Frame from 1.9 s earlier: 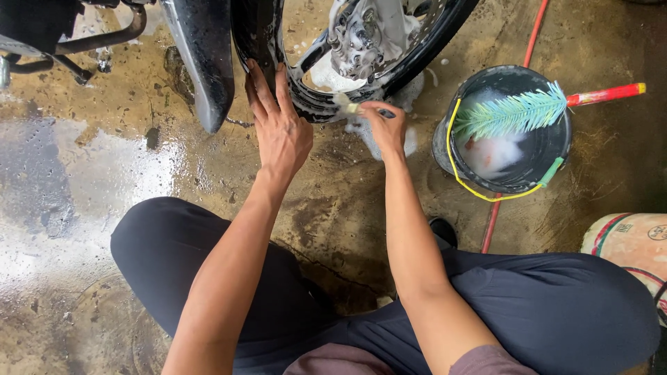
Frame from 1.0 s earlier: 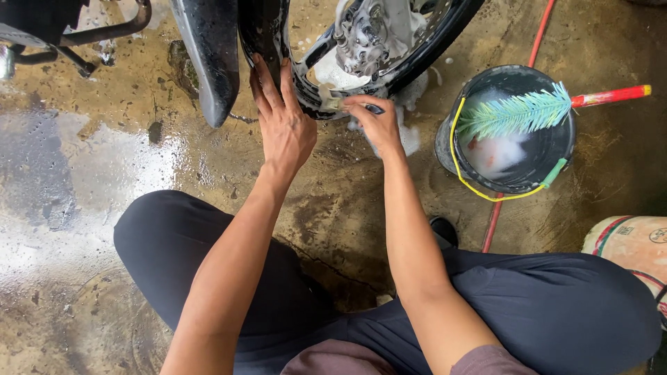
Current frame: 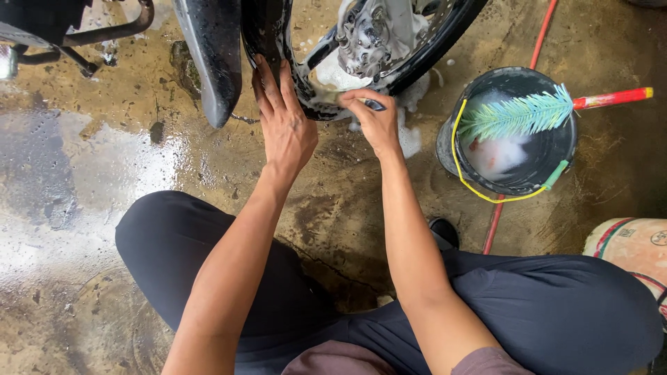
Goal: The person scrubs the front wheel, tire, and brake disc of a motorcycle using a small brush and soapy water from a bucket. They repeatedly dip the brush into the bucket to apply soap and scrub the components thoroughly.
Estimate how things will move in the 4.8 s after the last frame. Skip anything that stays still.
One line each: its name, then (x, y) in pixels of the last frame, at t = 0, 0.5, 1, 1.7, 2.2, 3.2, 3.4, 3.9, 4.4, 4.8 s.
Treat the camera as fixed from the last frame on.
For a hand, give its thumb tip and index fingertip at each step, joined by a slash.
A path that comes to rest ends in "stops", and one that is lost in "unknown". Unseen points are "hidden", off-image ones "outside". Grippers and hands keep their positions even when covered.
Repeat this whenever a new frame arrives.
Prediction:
small paintbrush with black handle: (348, 100) (347, 91) (344, 95) (339, 91) (342, 93) (349, 103) (352, 100) (355, 104) (359, 109) (366, 110)
right hand: (345, 104)/(340, 97) (342, 100)/(339, 86) (341, 104)/(337, 90) (338, 103)/(334, 87) (343, 101)/(341, 88) (346, 106)/(344, 98) (346, 104)/(346, 96) (349, 108)/(351, 99) (354, 112)/(353, 104) (368, 114)/(364, 108)

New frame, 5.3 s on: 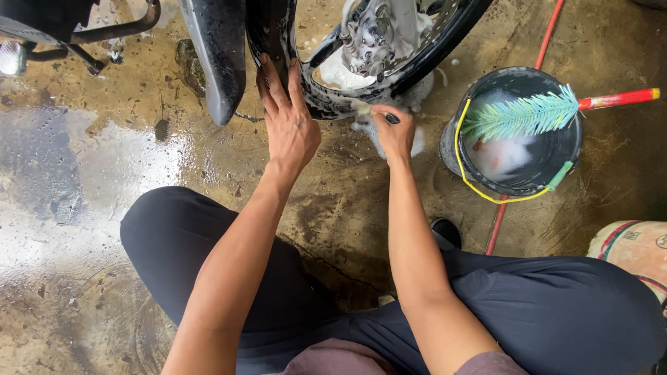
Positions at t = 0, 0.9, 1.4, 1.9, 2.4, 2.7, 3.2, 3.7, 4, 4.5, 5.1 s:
small paintbrush with black handle: (375, 111) (386, 106) (379, 108) (373, 108) (368, 107) (344, 108) (370, 112) (370, 117) (353, 109) (386, 112) (539, 138)
motorcycle front wheel: (367, 35) (367, 35) (369, 38) (375, 19) (374, 8) (371, 9) (374, 17) (364, 18) (363, 15) (371, 19) outside
left hand: (298, 117)/(292, 63) (304, 115)/(287, 62) (298, 109)/(255, 70) (322, 126)/(290, 102) (328, 118)/(313, 98) (299, 71)/(263, 67) (326, 139)/(290, 110) (321, 129)/(311, 103) (298, 103)/(278, 66) (316, 103)/(291, 91) (472, 157)/(492, 137)
right hand: (373, 113)/(372, 110) (385, 111)/(383, 103) (375, 116)/(372, 107) (370, 114)/(372, 106) (363, 113)/(362, 103) (340, 107)/(341, 101) (374, 117)/(374, 107) (372, 122)/(373, 114) (357, 115)/(357, 106) (388, 118)/(387, 108) (538, 143)/(539, 136)

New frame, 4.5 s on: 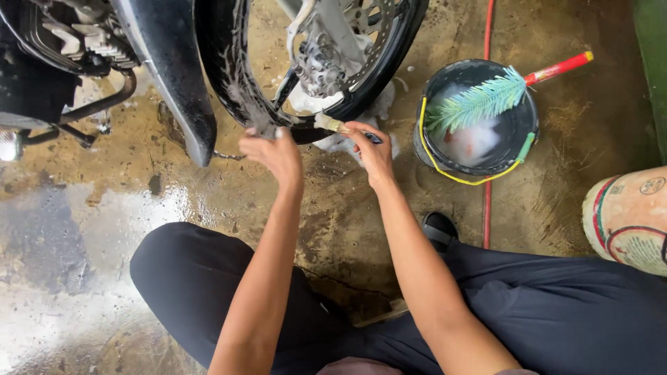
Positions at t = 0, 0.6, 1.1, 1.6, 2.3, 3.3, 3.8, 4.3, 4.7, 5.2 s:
small paintbrush with black handle: (346, 128) (493, 121) (454, 135) (494, 109) (369, 124) (360, 109) (369, 101) (365, 103) (366, 108) (357, 113)
motorcycle front wheel: (313, 52) (319, 36) stops
left hand: (283, 133)/(258, 127) (435, 152)/(448, 130) (457, 161)/(449, 141) (409, 157)/(418, 136) (320, 166)/(318, 139) (303, 177)/(305, 148) (301, 179)/(304, 149) (301, 179)/(303, 140) stops
right hand: (348, 133)/(346, 125) (493, 127)/(493, 120) (455, 140)/(457, 144) (501, 113)/(500, 105) (369, 123)/(369, 118) (359, 115)/(353, 110) (368, 102)/(364, 99) (365, 104)/(363, 99) (366, 115)/(361, 110) (361, 118)/(355, 112)

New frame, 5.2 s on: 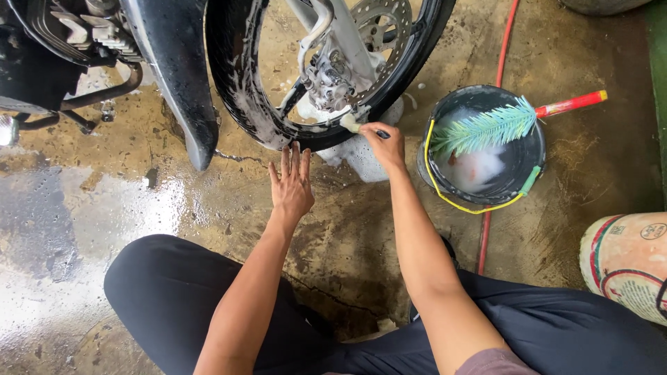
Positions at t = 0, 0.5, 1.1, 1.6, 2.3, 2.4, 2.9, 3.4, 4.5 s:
right hand: (367, 134)/(362, 128) (374, 131)/(370, 127) (359, 135)/(354, 129) (363, 134)/(359, 128) (366, 136)/(362, 130) (369, 131)/(364, 124) (365, 134)/(359, 127) (362, 137)/(358, 131) (352, 140)/(346, 132)

